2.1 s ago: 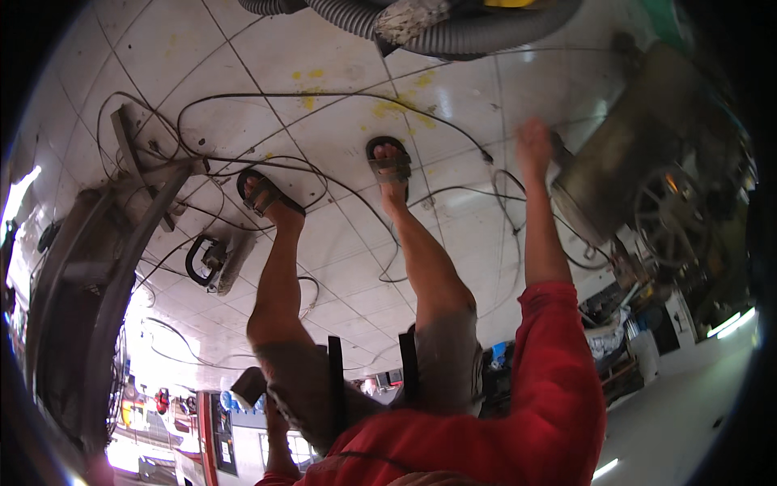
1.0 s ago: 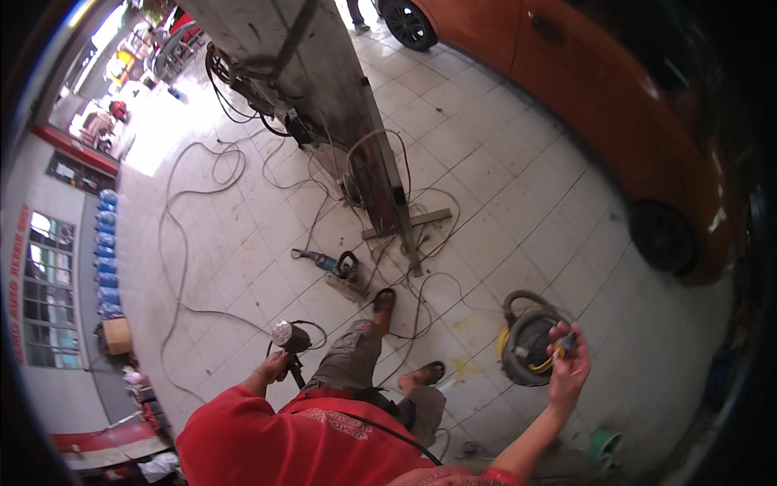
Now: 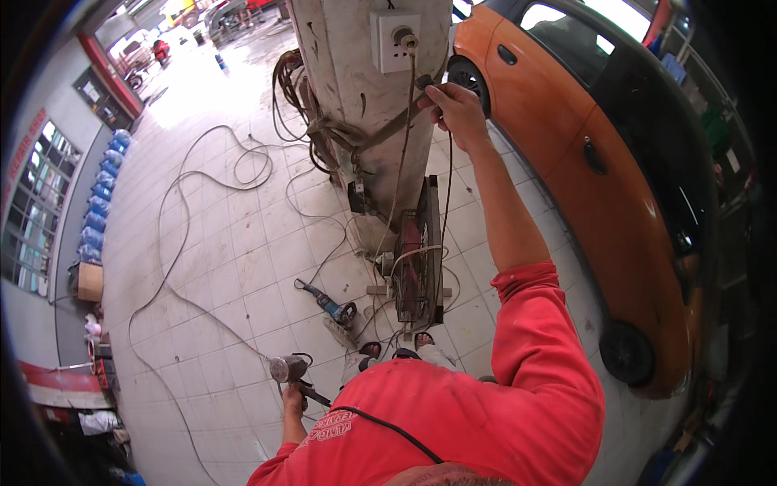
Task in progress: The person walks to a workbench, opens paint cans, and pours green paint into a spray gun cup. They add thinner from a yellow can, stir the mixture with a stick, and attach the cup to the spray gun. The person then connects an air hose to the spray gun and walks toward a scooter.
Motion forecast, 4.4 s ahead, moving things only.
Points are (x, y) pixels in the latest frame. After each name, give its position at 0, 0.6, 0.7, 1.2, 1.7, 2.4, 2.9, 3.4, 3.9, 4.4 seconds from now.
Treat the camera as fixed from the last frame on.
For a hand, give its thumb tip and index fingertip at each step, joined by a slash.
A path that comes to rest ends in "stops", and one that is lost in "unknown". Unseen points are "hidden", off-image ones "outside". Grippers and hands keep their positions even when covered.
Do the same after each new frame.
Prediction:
metal spray gun with cup: (290, 373) (311, 400) (308, 396) (303, 373) (286, 358) (235, 322) (194, 318) (156, 314) (142, 276) (98, 194)
power plug with dark cord: (426, 85) (404, 64) (403, 63) (411, 71) (396, 57) hidden hidden hidden hidden hidden
long grey air hose: (166, 284) (172, 277) (174, 272) (178, 269) (187, 273) (176, 327) (141, 313) (111, 280) (102, 261) (94, 253)
left hand: (297, 383)/(303, 387) (320, 410)/(324, 413) (317, 403)/(321, 406) (312, 382)/(318, 386) (294, 366)/(301, 375) (242, 332)/(252, 335) (201, 324)/(208, 325) (159, 315)/(163, 316) (141, 288)/(142, 287) (100, 203)/(101, 205)
right hand: (429, 88)/(426, 97) (410, 66)/(408, 76) (411, 66)/(411, 77) (407, 50)/(406, 69) (411, 62)/(406, 72) (274, 379)/(270, 362) (204, 333)/(206, 332) (175, 254)/(177, 265) (149, 234)/(149, 242) (115, 240)/(117, 238)

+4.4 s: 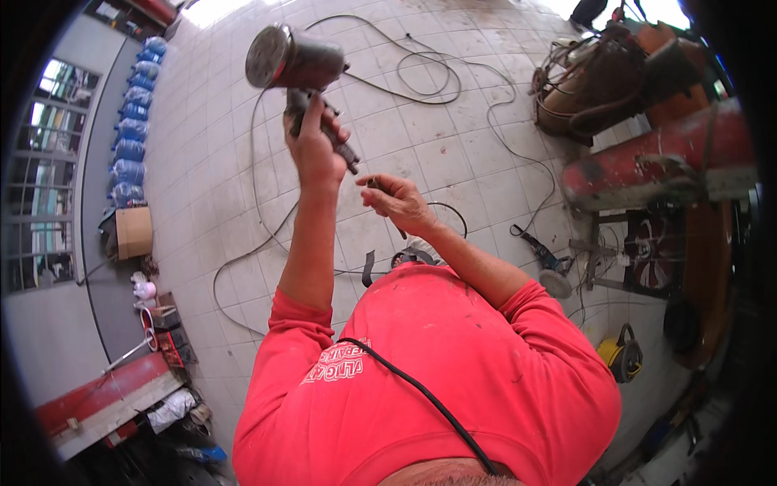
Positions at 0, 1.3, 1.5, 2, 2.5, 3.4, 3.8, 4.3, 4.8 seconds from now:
metal spray gun with cup: (299, 73) outside outside outside outside outside outside outside outside
long grey air hose: (267, 231) outside outside outside outside outside outside outside outside
left hand: (317, 97)/(311, 103) (236, 2)/(233, 5) outside outside outside outside outside outside outside
right hand: (365, 194)/(357, 187) (263, 28)/(265, 30) (248, 17)/(248, 18) outside outside outside outside stops

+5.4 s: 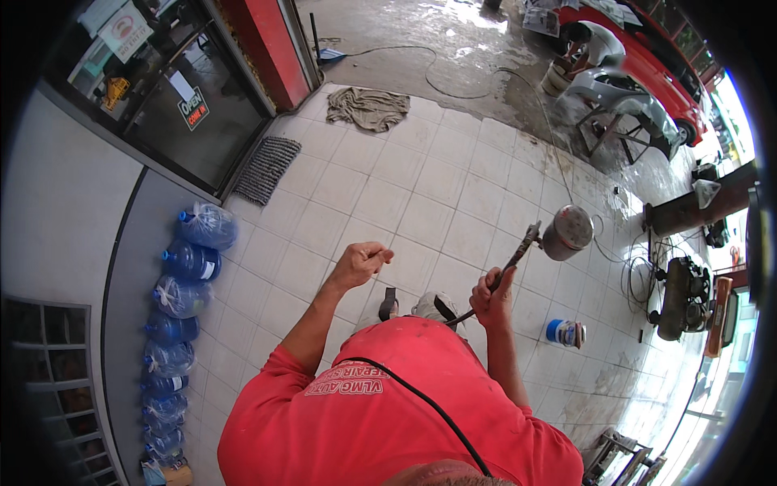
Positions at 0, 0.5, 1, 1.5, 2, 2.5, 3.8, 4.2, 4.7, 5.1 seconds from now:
metal spray gun with cup: (559, 234) (550, 93) (498, 31) outside outside outside outside outside outside outside
long grey air hose: (463, 317) (475, 151) (448, 70) (428, 10) outside outside outside outside outside outside
left hand: (390, 250)/(381, 264) (330, 244)/(326, 256) (346, 163)/(344, 169) (418, 1)/outside outside outside outside outside outside outside
right hand: (513, 267)/(490, 282) (514, 110)/(503, 123) (461, 49)/(466, 55) (441, 2)/(445, 5) outside outside outside outside outside outside

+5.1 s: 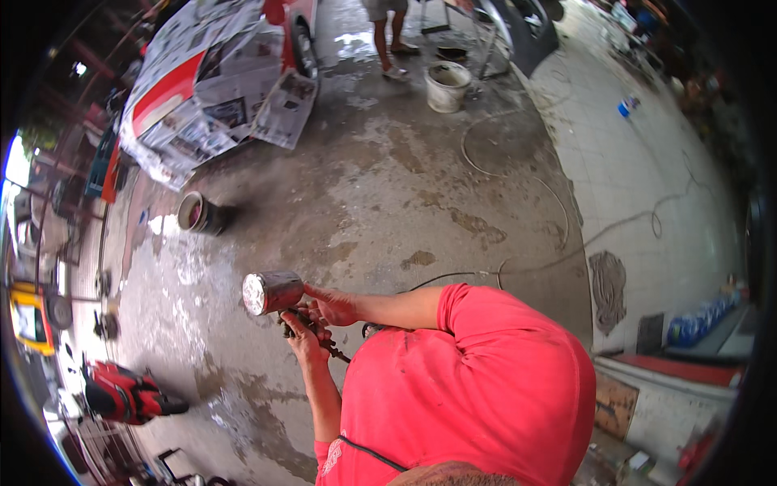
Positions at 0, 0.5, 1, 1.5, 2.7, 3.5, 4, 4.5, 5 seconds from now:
metal spray gun with cup: (277, 299) (307, 262) (276, 257) (259, 327) (309, 437) (341, 441) (353, 439) (348, 430) (371, 423)
long grey air hose: (340, 355) (325, 343) (322, 339) (349, 357) (392, 421) (414, 398) (422, 390) (416, 384) (435, 376)
left hand: (280, 314)/(303, 312) (302, 278)/(324, 290) (276, 279)/(298, 282) (272, 339)/(292, 333) (329, 432)/(334, 431) (370, 421)/(369, 433) (381, 417)/(381, 425) (375, 408)/(376, 420) (402, 402)/(400, 412)
right hand: (309, 283)/(292, 302) (340, 270)/(319, 273) (318, 310)/(312, 316) (330, 347)/(336, 349) (429, 264)/(431, 260) (364, 451)/(360, 439) (377, 446)/(372, 435) (375, 440)/(367, 428) (397, 429)/(390, 412)

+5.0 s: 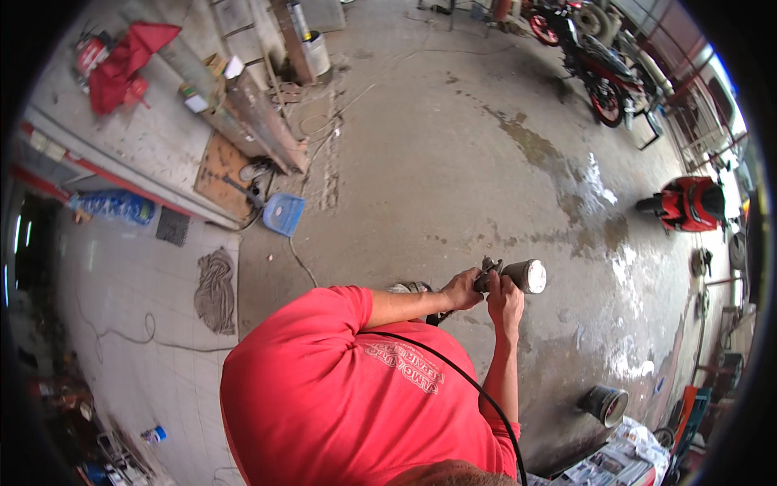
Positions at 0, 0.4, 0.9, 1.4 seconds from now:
metal spray gun with cup: (515, 277) (425, 223) (342, 180) (254, 172)
long grey air hose: (443, 316) (298, 281) (274, 248) (289, 236)
left hand: (479, 292)/(481, 278) (412, 250)/(401, 249) (337, 202)/(334, 209) (259, 185)/(268, 189)
right hand: (494, 274)/(495, 289) (451, 360)/(459, 363) (423, 352)/(423, 359) (445, 308)/(446, 315)

